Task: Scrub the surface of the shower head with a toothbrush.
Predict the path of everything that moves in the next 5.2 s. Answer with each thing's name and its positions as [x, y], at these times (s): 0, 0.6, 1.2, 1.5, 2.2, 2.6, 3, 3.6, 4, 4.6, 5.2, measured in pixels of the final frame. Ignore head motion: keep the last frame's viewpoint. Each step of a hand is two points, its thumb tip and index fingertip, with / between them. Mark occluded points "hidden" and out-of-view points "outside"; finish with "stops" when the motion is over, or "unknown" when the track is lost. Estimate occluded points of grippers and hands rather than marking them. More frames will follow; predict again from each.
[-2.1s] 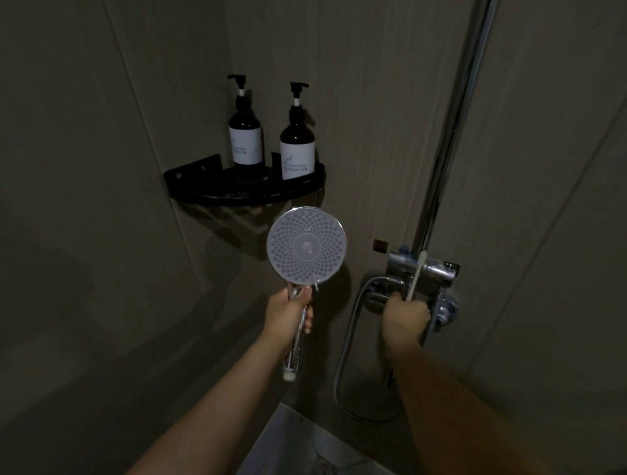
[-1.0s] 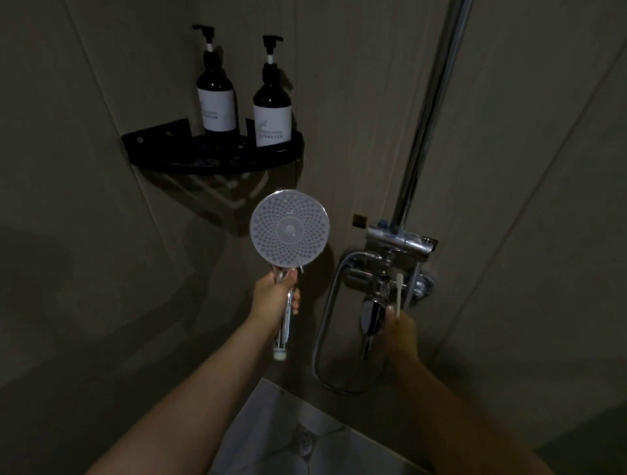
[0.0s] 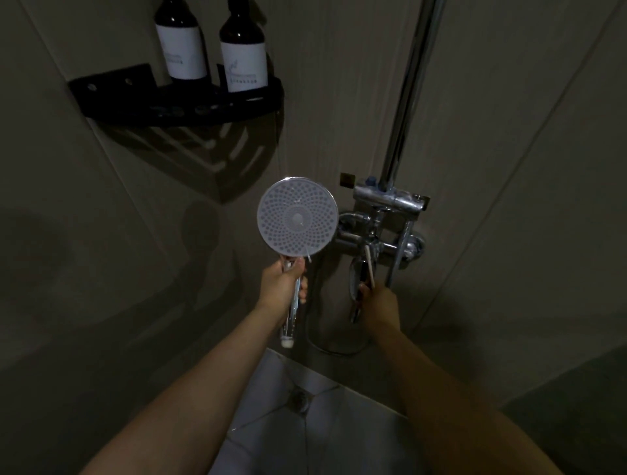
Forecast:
chrome handheld shower head: [297, 228] [301, 234] [299, 235] [299, 242] [300, 284] [298, 278] [287, 274] [261, 244] [255, 209] [245, 142] [199, 130]
white toothbrush: [371, 271] [371, 270] [387, 292] [370, 348] [369, 338] [368, 333] [332, 335] [316, 302] [309, 226] [264, 98] [248, 82]
left hand: [302, 258]/[303, 268] [305, 265]/[305, 274] [303, 266]/[301, 276] [302, 271]/[303, 281] [306, 311]/[309, 318] [303, 305]/[306, 312] [294, 302]/[296, 308] [267, 274]/[269, 282] [264, 243]/[266, 252] [248, 181]/[243, 202] [206, 176]/[202, 197]
right hand: [363, 287]/[359, 290] [366, 288]/[363, 293] [382, 305]/[379, 311] [375, 354]/[390, 358] [379, 351]/[382, 352] [380, 341]/[381, 344] [341, 336]/[345, 333] [328, 312]/[329, 312] [306, 228]/[300, 237] [281, 97]/[296, 133] [258, 94]/[272, 125]

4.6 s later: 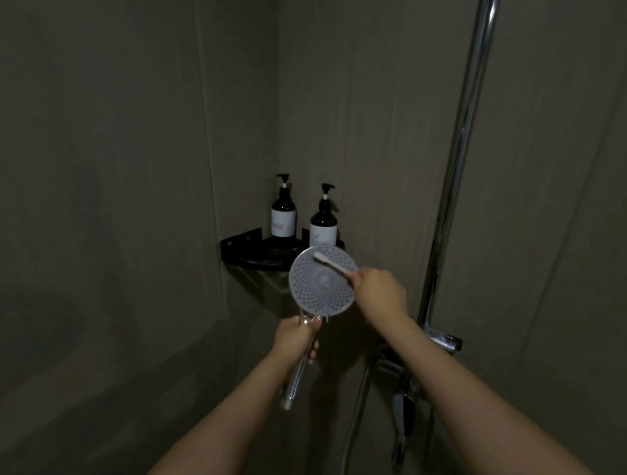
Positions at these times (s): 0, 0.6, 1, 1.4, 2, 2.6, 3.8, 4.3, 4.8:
chrome handheld shower head: [322, 291] [298, 284] [297, 279] [303, 276] [306, 273] [325, 276] [312, 272] [316, 275] [309, 271]
white toothbrush: [338, 267] [331, 261] [306, 290] [344, 259] [338, 297] [341, 273] [338, 280] [344, 265] [336, 251]
left hand: [320, 316]/[317, 331] [296, 311]/[293, 327] [296, 309]/[293, 323] [301, 301]/[299, 317] [306, 303]/[302, 319] [322, 305]/[317, 321] [312, 302]/[307, 320] [313, 303]/[307, 322] [307, 302]/[301, 319]
right hand: [349, 269]/[356, 288] [336, 269]/[341, 284] [325, 277]/[331, 285] [350, 266]/[361, 276] [355, 290]/[368, 291] [354, 271]/[366, 275] [355, 280]/[370, 286] [356, 266]/[370, 274] [349, 253]/[359, 263]

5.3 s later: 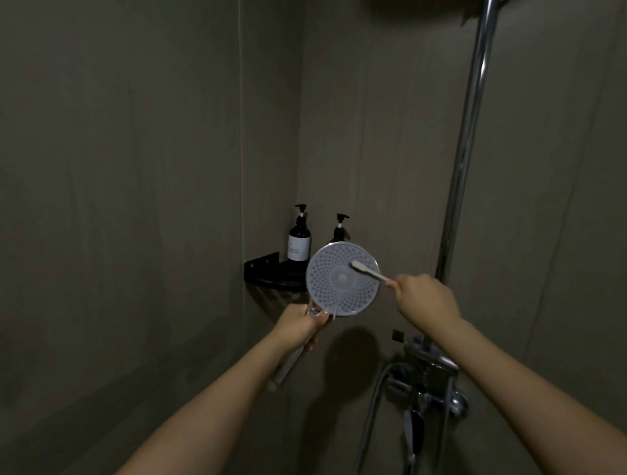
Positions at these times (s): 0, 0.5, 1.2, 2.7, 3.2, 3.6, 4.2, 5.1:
chrome handheld shower head: [338, 288] [354, 193] [387, 145] [387, 151] [383, 155] [361, 146] [347, 133] [353, 139]
white toothbrush: [375, 275] [394, 177] [424, 126] [391, 164] [433, 143] [418, 171] [363, 216] [349, 257]
left hand: [327, 311]/[324, 320] [334, 224]/[323, 237] [361, 185]/[349, 202] [366, 189]/[358, 206] [366, 194]/[358, 210] [354, 182]/[357, 206] [326, 167]/[365, 188] [319, 156]/[366, 190]
right hand: [388, 275]/[399, 288] [409, 184]/[413, 203] [441, 146]/[453, 174] [423, 152]/[423, 174] [441, 157]/[431, 171] [423, 181]/[427, 210] [376, 214]/[394, 239] [360, 246]/[374, 264]

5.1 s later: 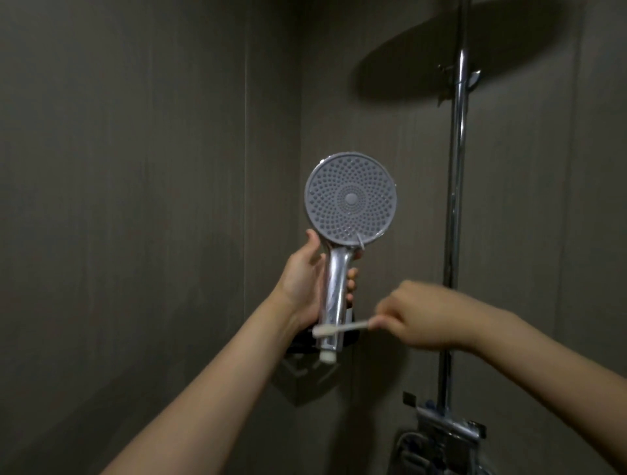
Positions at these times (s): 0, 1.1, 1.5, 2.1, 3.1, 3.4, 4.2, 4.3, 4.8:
chrome handheld shower head: [349, 213] [329, 197] [305, 205] [305, 214] [320, 217] [304, 219] [302, 221] [301, 222] [338, 234]
white toothbrush: [351, 326] [359, 329] [349, 339] [358, 339] [350, 278] [341, 348] [337, 359] [345, 342] [365, 240]
left hand: [317, 228]/[363, 258] [329, 229]/[348, 249] [308, 232]/[327, 249] [308, 241]/[326, 256] [296, 233]/[338, 251] [289, 238]/[325, 262] [290, 239]/[323, 263] [291, 239]/[324, 263] [307, 245]/[351, 279]
right hand: [361, 314]/[376, 332] [371, 322]/[390, 336] [360, 331]/[383, 336] [376, 330]/[409, 342] [355, 277]/[381, 301] [350, 340]/[367, 344] [360, 345]/[390, 351] [361, 330]/[388, 340] [379, 241]/[389, 254]

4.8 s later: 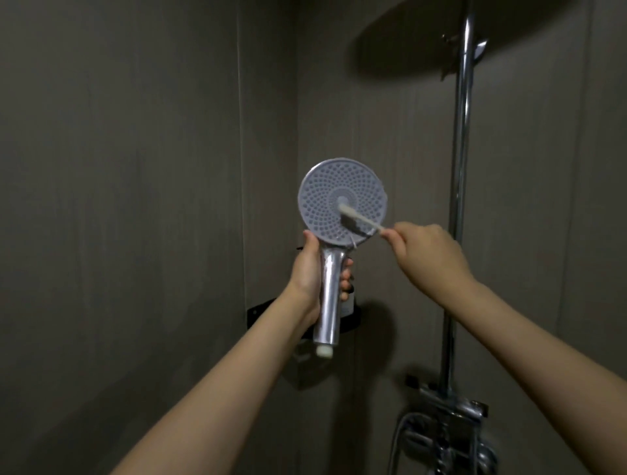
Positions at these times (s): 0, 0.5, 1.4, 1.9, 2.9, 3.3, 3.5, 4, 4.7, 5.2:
chrome handheld shower head: [340, 215] [353, 230] [334, 224] [340, 232] [265, 225] [241, 238] [248, 245] [255, 251] [265, 258] [289, 299]
white toothbrush: [368, 221] [372, 194] [384, 242] [414, 230] [307, 333] [317, 296] [306, 293] [293, 311] [297, 319] [297, 319]
left hand: [308, 228]/[354, 262] [336, 245]/[357, 281] [320, 242]/[345, 276] [324, 249]/[348, 284] [257, 240]/[284, 264] [233, 254]/[257, 278] [239, 262]/[263, 285] [247, 265]/[268, 283] [259, 272]/[278, 288] [283, 318]/[307, 337]
right hand: [383, 222]/[392, 235] [382, 194]/[393, 205] [408, 243]/[424, 259] [427, 237]/[434, 251] [333, 325]/[362, 333] [331, 292]/[340, 301] [327, 298]/[328, 310] [301, 317]/[304, 314] [294, 302]/[296, 307] [317, 311]/[309, 311]

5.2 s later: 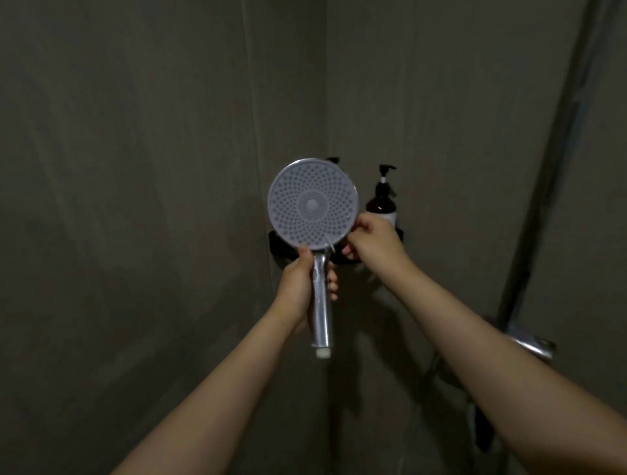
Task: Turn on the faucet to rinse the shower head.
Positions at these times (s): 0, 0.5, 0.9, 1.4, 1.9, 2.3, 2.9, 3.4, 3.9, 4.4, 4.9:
chrome handheld shower head: [313, 216] [395, 354] [413, 416] [414, 452] [440, 459] [449, 463] [453, 473] [454, 473] [446, 474] outside outside
chrome faucet lever: [483, 428] [483, 428] [483, 428] [483, 428] [480, 416] [480, 420] [480, 410] stops
left hand: [307, 240]/[337, 263] [405, 389]/[417, 386] [433, 453]/[436, 443] outside/[436, 465] outside outside outside outside outside outside outside/[416, 465]
right hand: [349, 232]/[339, 232] [421, 355]/[420, 360] [466, 414]/[472, 400] [471, 426]/[486, 400] [471, 415]/[469, 414] [470, 414]/[468, 422] [469, 416]/[468, 408] [469, 415]/[468, 410] [492, 473]/outside outside outside

